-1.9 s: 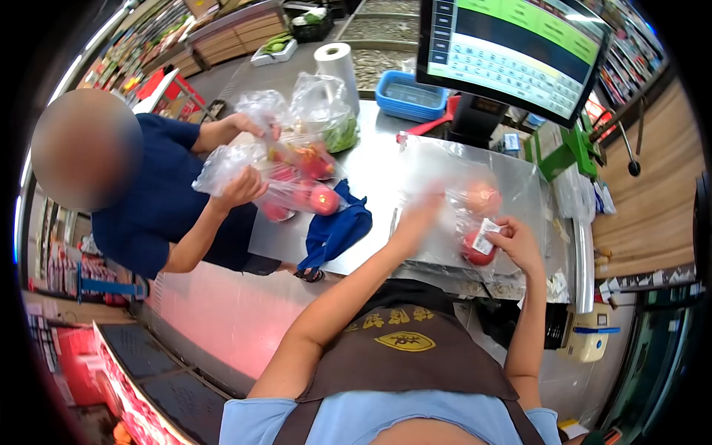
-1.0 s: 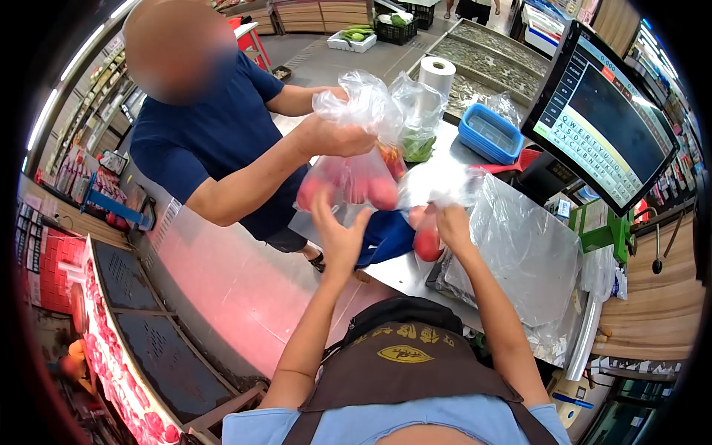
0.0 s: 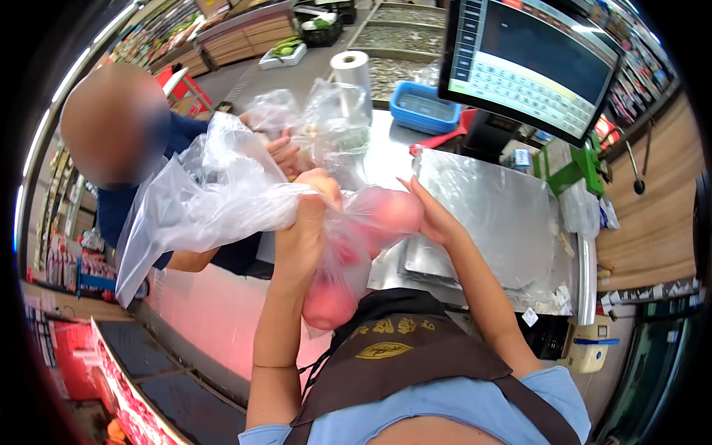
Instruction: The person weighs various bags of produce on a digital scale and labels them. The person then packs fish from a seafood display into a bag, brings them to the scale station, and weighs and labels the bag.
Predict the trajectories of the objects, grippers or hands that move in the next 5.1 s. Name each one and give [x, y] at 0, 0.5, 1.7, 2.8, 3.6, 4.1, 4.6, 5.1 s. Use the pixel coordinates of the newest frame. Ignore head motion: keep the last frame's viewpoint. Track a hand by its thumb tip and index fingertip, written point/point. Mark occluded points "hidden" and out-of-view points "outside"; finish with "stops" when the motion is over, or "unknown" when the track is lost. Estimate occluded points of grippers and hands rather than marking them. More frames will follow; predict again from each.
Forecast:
clear bag of four red apples: [339, 239] [478, 210] [482, 219] [477, 218] [489, 220] [482, 198] [471, 221] [477, 224]
left hand: [309, 188]/[334, 205] [524, 190]/[512, 199] [497, 236]/[499, 220] [443, 266]/[433, 241] [525, 219]/[530, 204] [505, 197]/[503, 184] [473, 236]/[474, 230] [479, 246]/[468, 203]
right hand: [412, 181]/[395, 180] [532, 243]/[540, 224] [562, 219]/[570, 198] [511, 101]/[524, 78] [540, 250]/[540, 228] [550, 218]/[547, 211] [530, 237]/[529, 224] [522, 267]/[543, 221]

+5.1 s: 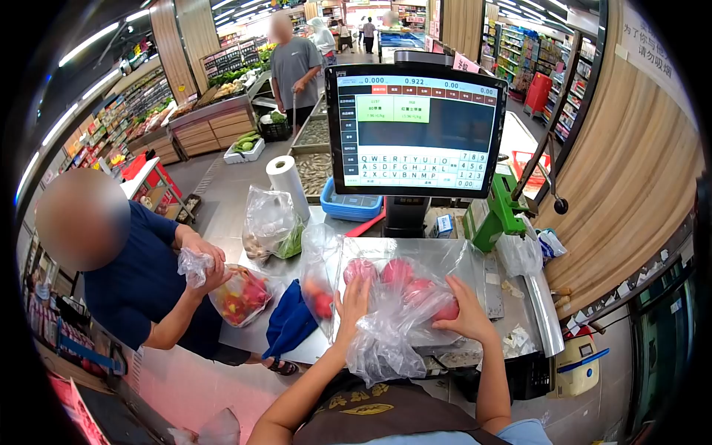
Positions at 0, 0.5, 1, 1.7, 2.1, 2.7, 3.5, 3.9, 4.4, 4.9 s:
left hand: [388, 313]/[369, 278] [388, 324]/[360, 292] [362, 347]/[335, 320] [341, 338]/[329, 321] [292, 407]/[282, 396] [324, 333]/[328, 328] [315, 347]/[326, 352] [312, 346]/[323, 351] [314, 343]/[326, 348] [328, 342]/[331, 342]
right hand: [436, 324]/[450, 278] [427, 328]/[436, 275] [400, 255]/[399, 212] [445, 230]/[446, 201] [430, 222]/[426, 202] [428, 227]/[431, 199] [395, 212]/[394, 185] [393, 213]/[395, 185] [411, 213]/[416, 186] [395, 216]/[396, 191]

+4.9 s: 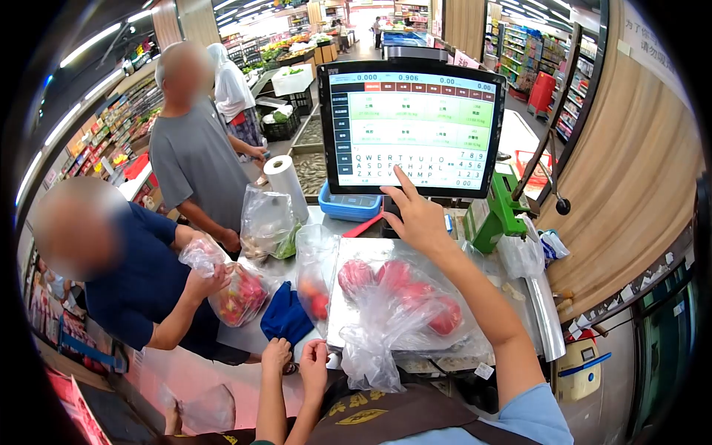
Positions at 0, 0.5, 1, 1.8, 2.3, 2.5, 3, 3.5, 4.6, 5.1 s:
left hand: [321, 344]/[324, 344] [339, 344]/[334, 335] [338, 347]/[336, 340] [335, 334]/[326, 317] [361, 331]/[352, 304] [365, 328]/[350, 298] [361, 352]/[347, 330] [369, 345]/[353, 320] [383, 303]/[374, 277] [385, 293]/[385, 273]
right hand: [389, 216]/[389, 190] [409, 216]/[411, 190] [401, 220]/[403, 192] [404, 223]/[406, 195] [403, 226]/[403, 201] [402, 221]/[400, 194] [391, 217]/[391, 190] [393, 216]/[392, 188] [439, 224]/[449, 197] [438, 262]/[437, 252]

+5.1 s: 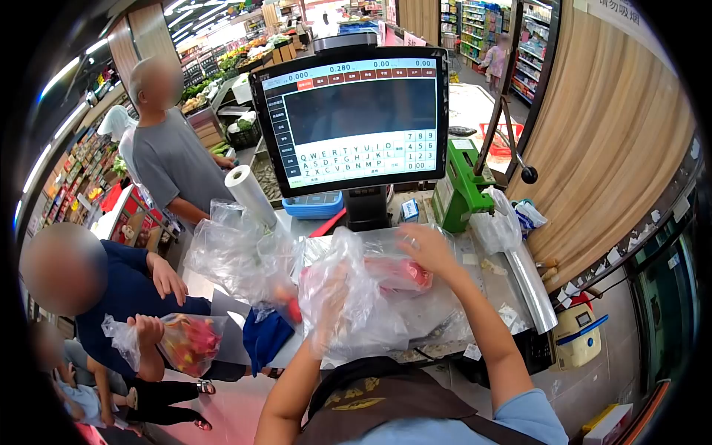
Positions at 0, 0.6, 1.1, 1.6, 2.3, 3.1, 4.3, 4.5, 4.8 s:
clear bag of four red apples: [362, 284] [365, 294] [365, 294] [365, 294] [365, 294] [370, 292] [362, 309] [349, 318] [318, 324]
white price label: hidden hidden hidden hidden hidden hidden [487, 306] [389, 299] hidden
left hand: [347, 291]/[346, 270] [341, 329]/[319, 303] [333, 330]/[302, 305] [334, 331]/[308, 307] [334, 337]/[305, 313] [358, 309]/[366, 285] [377, 353]/[391, 354] [383, 363]/[390, 360] [351, 336]/[347, 321]
right hand: [400, 251]/[398, 240] [410, 173]/[418, 155] [421, 193]/[430, 177] [416, 188]/[424, 174] [316, 168]/[314, 147] [460, 340]/[467, 320] [490, 310]/[487, 301] [395, 297]/[398, 286] [374, 301]/[376, 271]

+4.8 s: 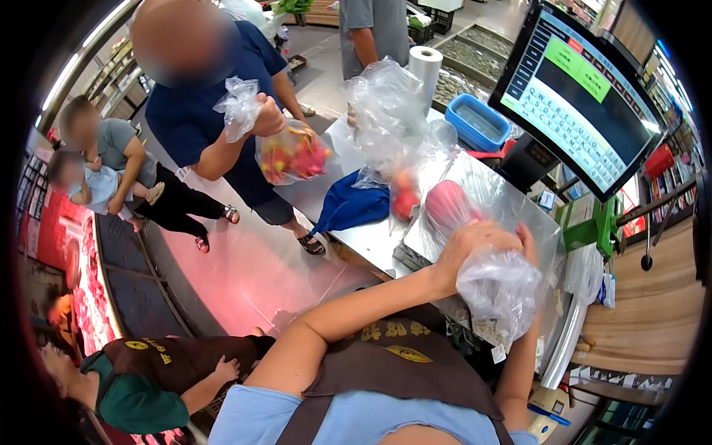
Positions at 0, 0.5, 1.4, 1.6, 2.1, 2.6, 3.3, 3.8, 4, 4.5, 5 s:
clear bag of four red apples: [467, 234] [306, 244] [327, 207] [328, 187] [331, 180] [342, 164] [319, 148] stops
clear bag of dragon fruit: [290, 152] [290, 152] [414, 148] [490, 212] [496, 216] [495, 216] [495, 216] [495, 216] [500, 220] [508, 226] [499, 223]
left hand: [503, 267]/[510, 251] [357, 241]/[354, 219] [299, 184]/[294, 174] [305, 170]/[302, 160] [321, 170]/[323, 159] [320, 159]/[312, 136] [412, 247]/[420, 233] [438, 204]/[442, 207] [445, 184]/[454, 190] [434, 172]/[442, 173] [430, 182]/[437, 184]
right hand: [502, 250]/[519, 227] [311, 160]/[315, 117] [477, 83]/[471, 88] [506, 126]/[505, 128] [456, 182]/[456, 174] [505, 151]/[514, 123] [544, 92]/[567, 76] [516, 332]/[531, 323] [494, 327]/[512, 319] [495, 328]/[507, 323] [525, 329]/[527, 330]

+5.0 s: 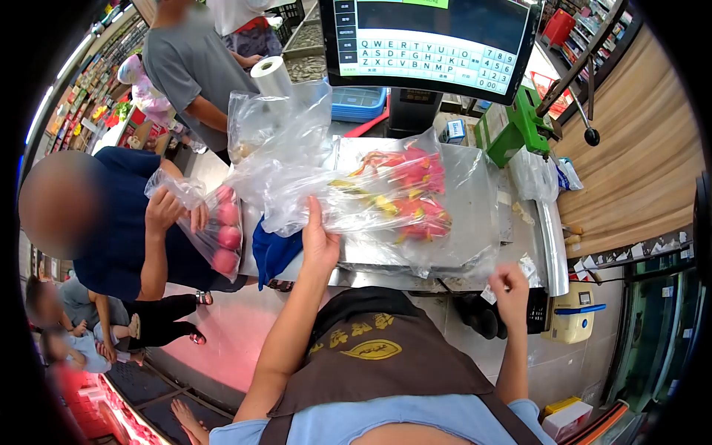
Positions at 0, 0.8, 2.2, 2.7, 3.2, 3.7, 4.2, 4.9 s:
clear bag of dragon fruit: [398, 197] [252, 253] [191, 280] [191, 264] [204, 250] [205, 248] [128, 141] [128, 141]
clear bag of fish: [280, 136] [280, 136] [307, 172] [274, 163] [262, 137] [283, 111] [264, 159] [264, 209]
white price label: [491, 293] [308, 264] [231, 305] [231, 295] hidden hidden hidden hidden
left hand: [312, 199]/[324, 192] [231, 263]/[248, 239] [173, 301]/[182, 296] [175, 292]/[184, 290] [177, 261]/[184, 249] [183, 235]/[186, 227] [228, 243]/[195, 227] [255, 215]/[250, 186]
right hand: [489, 278]/[492, 277] [366, 256]/[375, 235] [342, 180]/[351, 145] [274, 157]/[278, 148] [244, 93]/[245, 89] [267, 57]/[257, 67] [258, 146]/[255, 141] [266, 259]/[258, 235]

